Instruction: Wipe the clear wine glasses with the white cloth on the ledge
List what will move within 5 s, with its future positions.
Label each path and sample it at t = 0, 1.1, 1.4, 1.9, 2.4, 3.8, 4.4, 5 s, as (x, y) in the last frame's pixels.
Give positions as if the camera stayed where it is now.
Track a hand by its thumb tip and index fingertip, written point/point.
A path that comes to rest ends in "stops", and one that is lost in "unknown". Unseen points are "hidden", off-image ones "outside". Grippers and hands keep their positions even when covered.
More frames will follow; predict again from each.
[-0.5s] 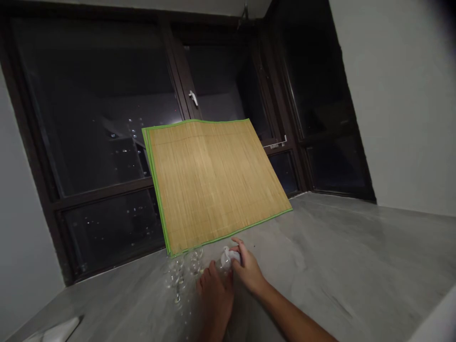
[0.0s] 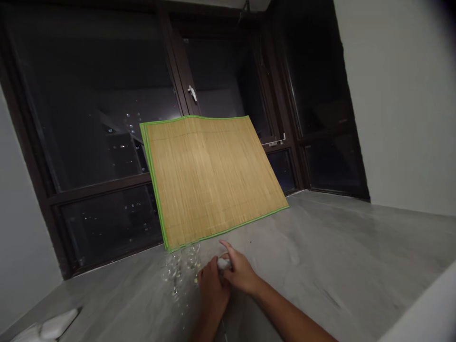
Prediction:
white cloth: (224, 263) (223, 257) (223, 265) (227, 269) (230, 262) (232, 251) (236, 247) (228, 270)
left hand: (222, 275)/(218, 259) (222, 266)/(213, 258) (223, 272)/(215, 259) (225, 277)/(221, 261) (230, 275)/(222, 259) (227, 266)/(219, 256) (219, 262)/(212, 256) (217, 260)/(223, 261)
right hand: (229, 272)/(220, 241) (229, 255)/(229, 235) (228, 259)/(223, 242) (226, 279)/(220, 246) (232, 267)/(225, 247) (230, 252)/(232, 230) (234, 249)/(238, 228) (225, 275)/(224, 248)

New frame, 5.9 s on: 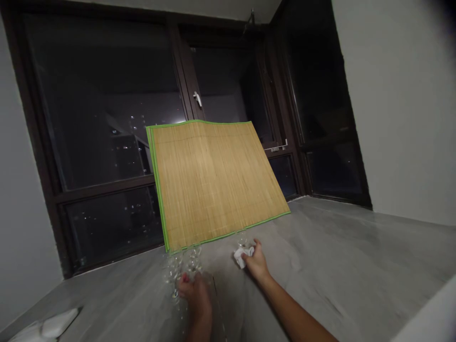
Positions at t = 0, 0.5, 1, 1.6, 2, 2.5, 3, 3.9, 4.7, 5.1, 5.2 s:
white cloth: (243, 255) (241, 249) (232, 258) (237, 251) (232, 256) (235, 252) (230, 259) (230, 255) (228, 261) stops
clear wine glass: (195, 267) (195, 266) (218, 264) (221, 261) (219, 265) (220, 262) (217, 266) (218, 264) (219, 267) stops
left hand: (196, 271)/(187, 271) (198, 268)/(189, 267) (215, 271)/(209, 258) (220, 270)/(214, 257) (217, 272)/(212, 259) (220, 269)/(215, 260) (217, 273)/(215, 262) (218, 268)/(213, 261) (218, 271)/(216, 262) (222, 270)/(220, 262) (222, 269)/(219, 261)
right hand: (244, 253)/(250, 238) (241, 248)/(248, 232) (231, 264)/(231, 240) (236, 255)/(237, 236) (233, 261)/(234, 238) (235, 255)/(237, 236) (234, 265)/(231, 240) (233, 260)/(231, 240) (229, 264)/(225, 241) (227, 257)/(224, 244) (229, 253)/(226, 242)

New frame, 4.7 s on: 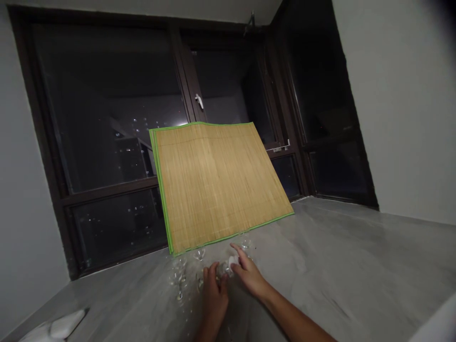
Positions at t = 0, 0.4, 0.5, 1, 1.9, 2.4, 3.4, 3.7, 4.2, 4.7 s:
white cloth: (232, 263) (228, 268) (230, 265) (234, 261) (245, 256) (230, 263) (254, 247) (252, 247) (251, 248) (247, 251)
clear wine glass: (223, 269) (222, 272) (223, 270) (225, 266) (215, 267) (221, 261) (254, 251) (252, 251) (252, 251) hidden
left hand: (222, 273)/(220, 264) (226, 272)/(224, 264) (226, 271)/(223, 263) (227, 270)/(224, 261) (217, 265)/(214, 260) unknown
right hand: (233, 266)/(228, 243) (231, 259)/(228, 245) (233, 254)/(229, 244) (240, 251)/(237, 240) (256, 247)/(255, 232) (228, 267)/(229, 242) (254, 247)/(252, 233) (253, 248)/(250, 235) (253, 250)/(248, 237) (246, 254)/(241, 236)

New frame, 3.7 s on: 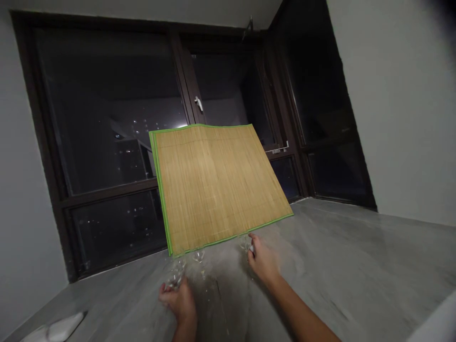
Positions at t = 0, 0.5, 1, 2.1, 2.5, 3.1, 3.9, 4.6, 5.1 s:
white cloth: (252, 249) (251, 249) (246, 253) (230, 260) (224, 265) (227, 277) (231, 270) (230, 267) (225, 267)
clear wine glass: (176, 281) (176, 279) hidden (222, 270) (217, 273) (220, 276) (224, 273) stops
right hand: (252, 250)/(249, 237) (252, 252)/(247, 239) (246, 256)/(241, 238) (233, 264)/(227, 247) (230, 273)/(223, 248) (225, 292)/(220, 256) (224, 272)/(221, 258) (229, 263)/(226, 250) (225, 270)/(224, 251)

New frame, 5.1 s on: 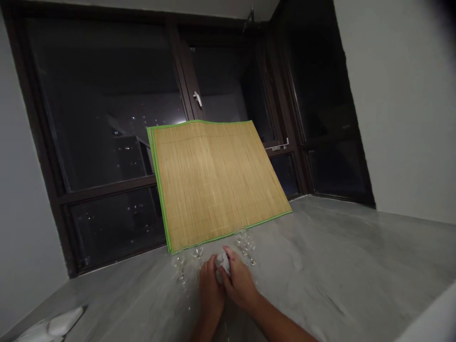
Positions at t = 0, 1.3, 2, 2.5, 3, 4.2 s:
white cloth: (223, 263) (223, 261) (221, 258) (234, 261) (237, 262) (228, 294)
right hand: (223, 266)/(222, 247) (229, 262)/(224, 242) (230, 262)/(221, 244) (232, 259)/(244, 228) (238, 265)/(250, 231) (230, 289)/(221, 268)

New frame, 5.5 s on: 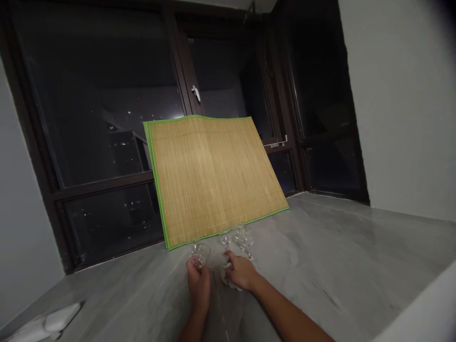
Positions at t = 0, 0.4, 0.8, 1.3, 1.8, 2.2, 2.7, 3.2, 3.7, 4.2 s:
white cloth: (228, 276) (225, 267) (223, 262) (234, 247) (233, 248) (230, 250) (230, 249) (229, 252) (227, 253) (222, 257)
clear wine glass: (202, 255) (205, 258) (213, 265) (221, 264) (219, 259) stops
left hand: (204, 263)/(200, 258) (206, 266)/(205, 264) (213, 267)/(212, 260) (219, 274)/(221, 258) (219, 263)/(214, 254) (219, 267)/(216, 257) (219, 263)/(213, 257) (220, 267)/(215, 259) stops
right hand: (230, 272)/(225, 254) (229, 266)/(223, 249) (225, 265)/(220, 245) (233, 248)/(232, 234) (232, 250)/(232, 237) (233, 258)/(227, 241) (232, 256)/(228, 237) (233, 254)/(231, 236) (231, 258)/(226, 240) (227, 251)/(221, 243)

